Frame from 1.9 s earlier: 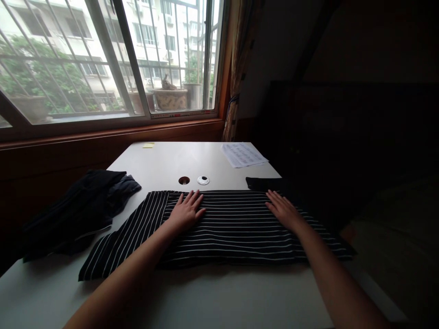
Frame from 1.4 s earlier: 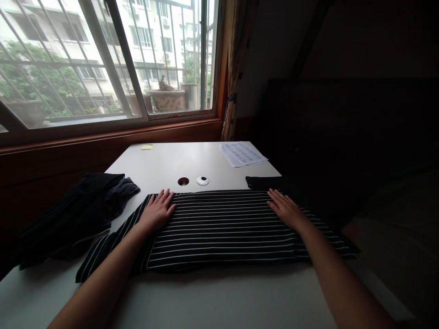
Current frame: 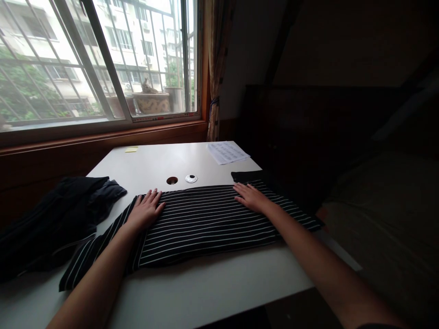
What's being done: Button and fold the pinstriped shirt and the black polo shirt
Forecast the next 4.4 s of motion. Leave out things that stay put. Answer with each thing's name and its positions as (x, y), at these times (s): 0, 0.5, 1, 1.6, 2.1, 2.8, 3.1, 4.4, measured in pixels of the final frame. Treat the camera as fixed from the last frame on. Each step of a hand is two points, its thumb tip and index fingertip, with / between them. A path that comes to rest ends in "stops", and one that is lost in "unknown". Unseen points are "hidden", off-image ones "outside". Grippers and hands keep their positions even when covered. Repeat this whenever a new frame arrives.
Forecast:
left hand: (163, 204)/(161, 192) (161, 203)/(160, 191) (231, 240)/(232, 219) (173, 239)/(177, 219) (120, 243)/(120, 224) (119, 245)/(121, 225) (117, 247)/(118, 227) (104, 253)/(112, 234)
right hand: (235, 198)/(231, 187) (256, 194)/(252, 186) (257, 194)/(252, 186) (256, 195)/(253, 186) (256, 195)/(253, 186) (260, 192)/(258, 187) (268, 194)/(272, 190) (293, 212)/(296, 217)

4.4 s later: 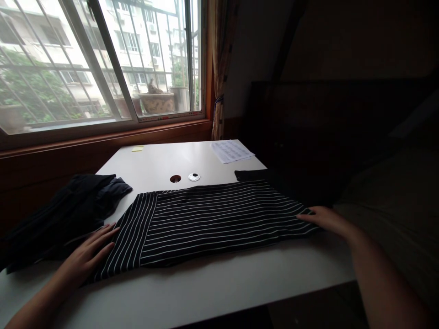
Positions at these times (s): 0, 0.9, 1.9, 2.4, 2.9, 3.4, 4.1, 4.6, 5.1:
black pinstriped shirt: (202, 222) (177, 229) (171, 230) (184, 228) (186, 228) (189, 224) (189, 224) (176, 226) (171, 240)
left hand: (111, 246)/(118, 228) (110, 246)/(118, 231) (110, 248)/(118, 232) (109, 242)/(117, 228) (155, 206)/(159, 202) (196, 185)/(192, 186) (191, 174)/(188, 171) (152, 181)/(153, 178) (142, 207)/(142, 203)
right hand: (299, 212)/(302, 218) (221, 174)/(224, 174) (230, 225)/(222, 205) (217, 231)/(211, 219) (202, 249)/(199, 243) (203, 247)/(200, 246) (201, 248)/(194, 242) (149, 286)/(149, 279) outside/(133, 325)

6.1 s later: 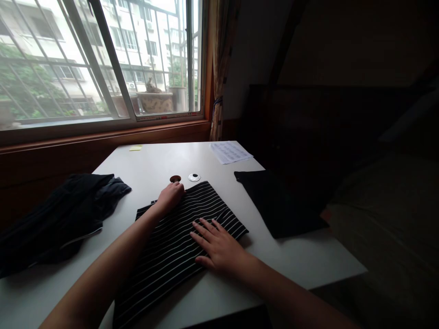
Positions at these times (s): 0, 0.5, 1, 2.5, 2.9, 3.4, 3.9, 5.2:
black pinstriped shirt: (176, 239) (178, 236) (183, 235) (188, 234) stops
left hand: (185, 191)/(183, 193) (188, 189)/(186, 191) (208, 183)/(204, 184) (204, 181)/(208, 182) (207, 181)/(210, 182) (225, 203)/(230, 199) (214, 189)/(214, 181) (226, 204)/(229, 195)
right hand: (196, 261)/(190, 233) (210, 269)/(202, 244) (241, 238)/(236, 229) (252, 231)/(251, 237) (254, 233)/(251, 238) (243, 231)/(233, 218) (236, 250)/(232, 225) (255, 232)/(252, 236)

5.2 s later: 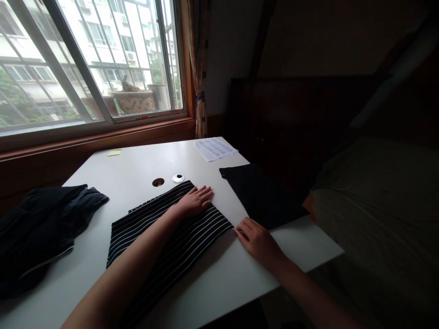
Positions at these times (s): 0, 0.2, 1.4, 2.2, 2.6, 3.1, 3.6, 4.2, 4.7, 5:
black pinstriped shirt: (170, 243) (170, 242) (170, 241) (169, 241) (169, 240) (174, 238) (173, 239) (177, 225) stops
left hand: (211, 203)/(214, 193) (213, 206)/(219, 198) (207, 197)/(206, 198) (189, 200)/(195, 189) (173, 191)/(176, 181) (139, 208)/(142, 203) (138, 226)/(135, 227) (135, 215)/(135, 210) (135, 215)/(136, 209) (130, 212)/(132, 207)
right hand: (239, 229)/(236, 234) (235, 231)/(227, 222) (236, 228)/(232, 231) (236, 228)/(233, 232) (236, 228)/(234, 232) (247, 212)/(244, 215) (222, 237)/(211, 231) (208, 244)/(193, 234) (180, 280)/(175, 275) (179, 274)/(168, 269)

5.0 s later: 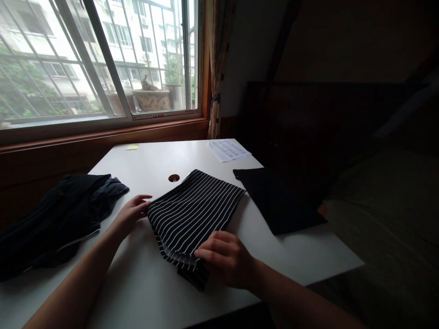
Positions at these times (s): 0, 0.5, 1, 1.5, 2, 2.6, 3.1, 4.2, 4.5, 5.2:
black pinstriped shirt: (195, 218) (194, 220) (194, 220) (195, 221) (195, 221) (197, 219) (197, 221) (192, 204) (200, 208) (201, 230)
left hand: (153, 202)/(152, 198) (153, 207)/(156, 202) (191, 199)/(192, 188) (189, 191)/(190, 181) (201, 189)/(202, 180) unknown
right hand: (203, 262)/(194, 257) (201, 280)/(197, 277) (200, 290)/(194, 283) (206, 288)/(198, 277) (202, 249)/(201, 218) (205, 275)/(196, 234) (209, 305)/(192, 291) (233, 203)/(232, 201) (231, 234)/(231, 235) (198, 215)/(192, 202)

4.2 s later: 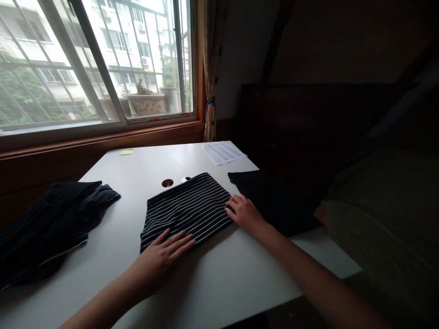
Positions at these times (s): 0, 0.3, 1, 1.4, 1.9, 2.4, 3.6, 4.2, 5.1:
black pinstriped shirt: (185, 210) (193, 214) (194, 238) (192, 237) (192, 237) (192, 237) (196, 243) stops
left hand: (172, 257)/(196, 243) (135, 233)/(155, 221) (177, 218)/(179, 205) (170, 215)/(169, 201) (163, 213)/(163, 199) (155, 210)/(154, 198) (171, 220)/(171, 205) (171, 220)/(171, 204) (170, 218)/(168, 202)
right hand: (226, 209)/(226, 207) (223, 242)/(224, 244) (190, 223)/(185, 208) (202, 208)/(200, 195) (210, 209)/(208, 196) unknown

